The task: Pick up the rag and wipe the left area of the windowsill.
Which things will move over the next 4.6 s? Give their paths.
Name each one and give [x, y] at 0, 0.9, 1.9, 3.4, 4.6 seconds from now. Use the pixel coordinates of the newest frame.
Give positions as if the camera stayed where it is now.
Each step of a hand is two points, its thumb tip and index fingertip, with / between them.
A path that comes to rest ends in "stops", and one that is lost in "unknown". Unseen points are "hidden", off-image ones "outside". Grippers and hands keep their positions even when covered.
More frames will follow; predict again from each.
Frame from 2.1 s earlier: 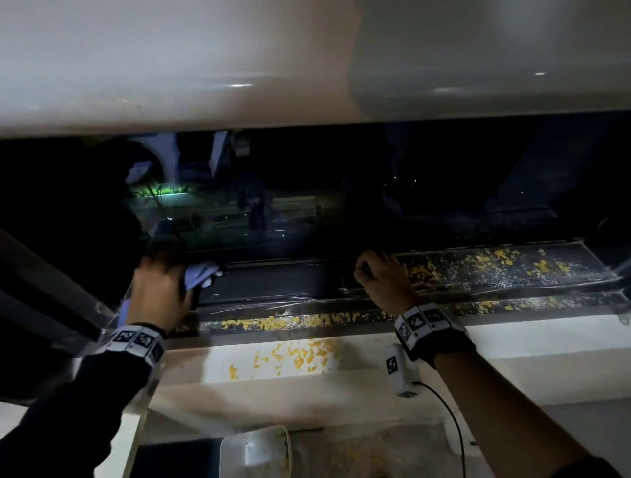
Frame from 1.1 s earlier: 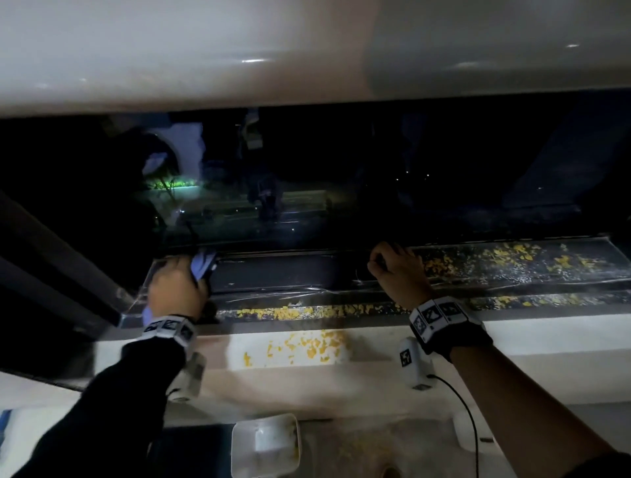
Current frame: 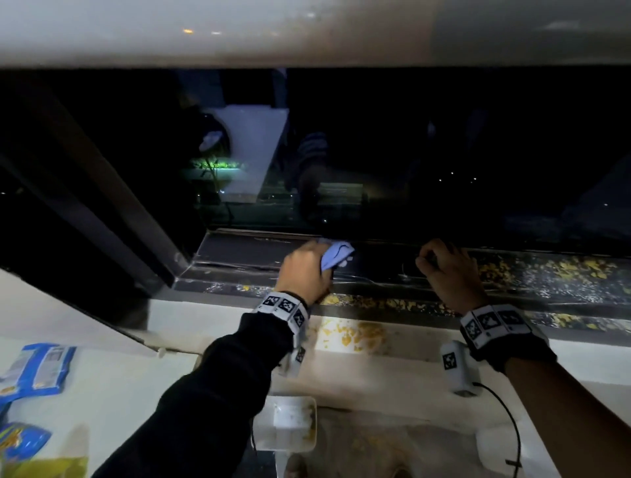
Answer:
blue rag: [332, 256] [274, 259] [226, 265] [363, 260] [232, 240]
left hand: [325, 267]/[330, 253] [274, 250]/[281, 239] [257, 254]/[248, 253] [362, 265]/[377, 252] [231, 256]/[222, 248]

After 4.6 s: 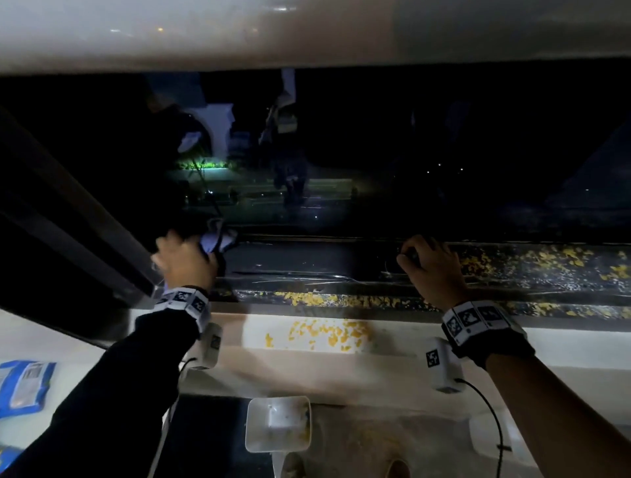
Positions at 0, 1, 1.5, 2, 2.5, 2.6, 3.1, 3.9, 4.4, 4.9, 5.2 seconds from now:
blue rag: [210, 243] [312, 257] [271, 249] [237, 240] [391, 259] [359, 258] [377, 263] [367, 260] [223, 264] [241, 251] [236, 247]
left hand: [210, 261]/[200, 252] [294, 278]/[299, 265] [268, 269]/[261, 253] [240, 253]/[243, 239] [376, 270]/[378, 254] [351, 263]/[364, 248] [367, 273]/[376, 261] [360, 267]/[365, 257] [243, 265]/[232, 253] [239, 239]/[235, 229] [242, 259]/[237, 249]

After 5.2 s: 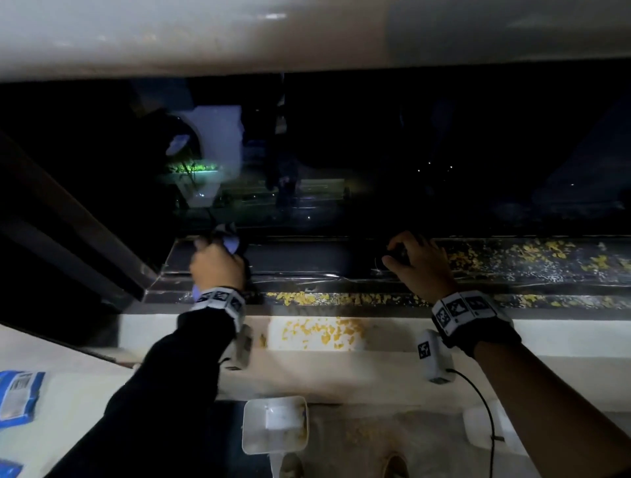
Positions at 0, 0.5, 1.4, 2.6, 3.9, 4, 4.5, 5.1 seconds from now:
blue rag: [226, 248] [233, 252] [201, 244] [315, 257] [375, 261] [346, 258] [286, 257] [224, 245]
left hand: [232, 260]/[227, 250] [230, 247]/[231, 239] [211, 254]/[201, 253] [302, 263]/[316, 245] [372, 275]/[368, 260] [339, 265]/[343, 254] [296, 261]/[296, 241] [238, 262]/[227, 255]

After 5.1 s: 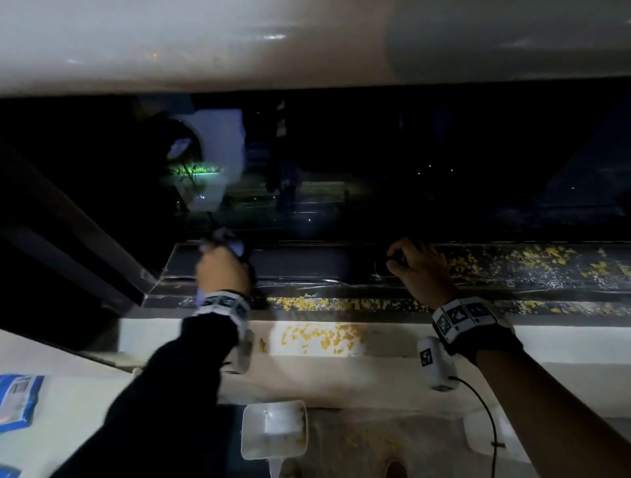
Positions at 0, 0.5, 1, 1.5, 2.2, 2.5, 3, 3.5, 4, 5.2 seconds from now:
blue rag: [225, 250] [213, 246] [354, 266] [235, 255] [222, 254] [333, 267] [254, 259] [183, 245] [309, 264] [318, 257]
left hand: [238, 267]/[228, 260] [214, 257]/[214, 248] [338, 291]/[344, 269] [242, 271]/[237, 257] [228, 271]/[218, 254] [322, 278]/[334, 261] [263, 269]/[263, 251] [186, 257]/[182, 249] [303, 264]/[308, 253] [313, 271]/[312, 256]

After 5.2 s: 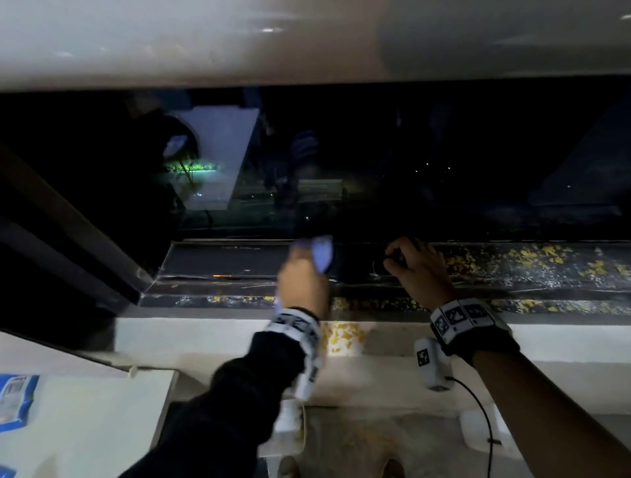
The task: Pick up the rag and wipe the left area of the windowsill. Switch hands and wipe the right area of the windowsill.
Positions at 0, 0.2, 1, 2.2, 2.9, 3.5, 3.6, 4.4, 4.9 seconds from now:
blue rag: [317, 256] [336, 264] [260, 266] [351, 262] [322, 258] [289, 252] [341, 255] [452, 256] [569, 268]
left hand: [312, 271]/[311, 256] [334, 267]/[334, 255] [258, 258]/[264, 248] [336, 281]/[337, 261] [313, 273]/[310, 254] [283, 277]/[277, 260] [331, 275]/[328, 259] [447, 239]/[446, 245] [486, 242]/[476, 237]
right hand: [388, 264]/[389, 255] [389, 264]/[390, 254] [389, 263]/[389, 257] [390, 267]/[390, 255] [388, 263]/[390, 256] [387, 262]/[390, 257] [387, 263]/[390, 254] [468, 241]/[462, 234] [580, 248]/[577, 236]

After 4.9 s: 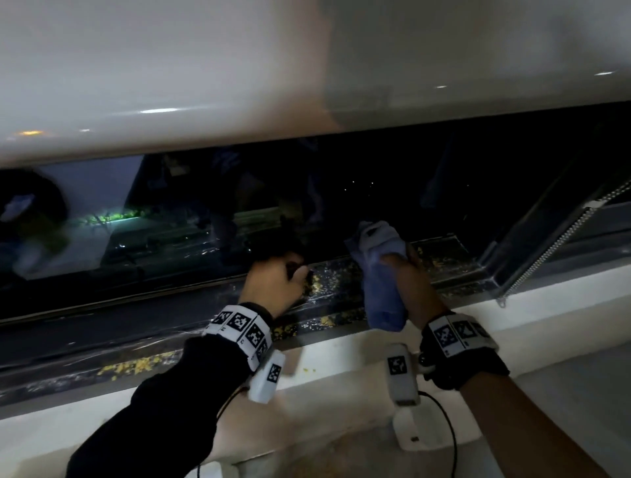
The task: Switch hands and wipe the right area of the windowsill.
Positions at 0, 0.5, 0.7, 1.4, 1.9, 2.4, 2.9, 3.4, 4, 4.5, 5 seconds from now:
blue rag: [381, 273] [446, 250] [435, 251] [443, 249] [437, 249] [417, 256] [400, 275] [388, 296] [368, 290] [337, 289] [385, 268]
left hand: [306, 264]/[302, 260] [281, 280]/[281, 285] [271, 283]/[278, 284] [271, 282]/[276, 285] [267, 288]/[271, 288] [271, 286]/[269, 292] [275, 284]/[272, 290] [276, 283]/[273, 288] [266, 291]/[268, 285] stops
right hand: [381, 254]/[384, 243] [453, 264]/[468, 243] [435, 267]/[446, 244] [445, 263]/[448, 246] [442, 254]/[438, 244] [428, 258]/[419, 249] [406, 272]/[394, 262] [392, 294]/[379, 281] [373, 290]/[359, 279] [352, 304]/[332, 288] [396, 293]/[383, 269]

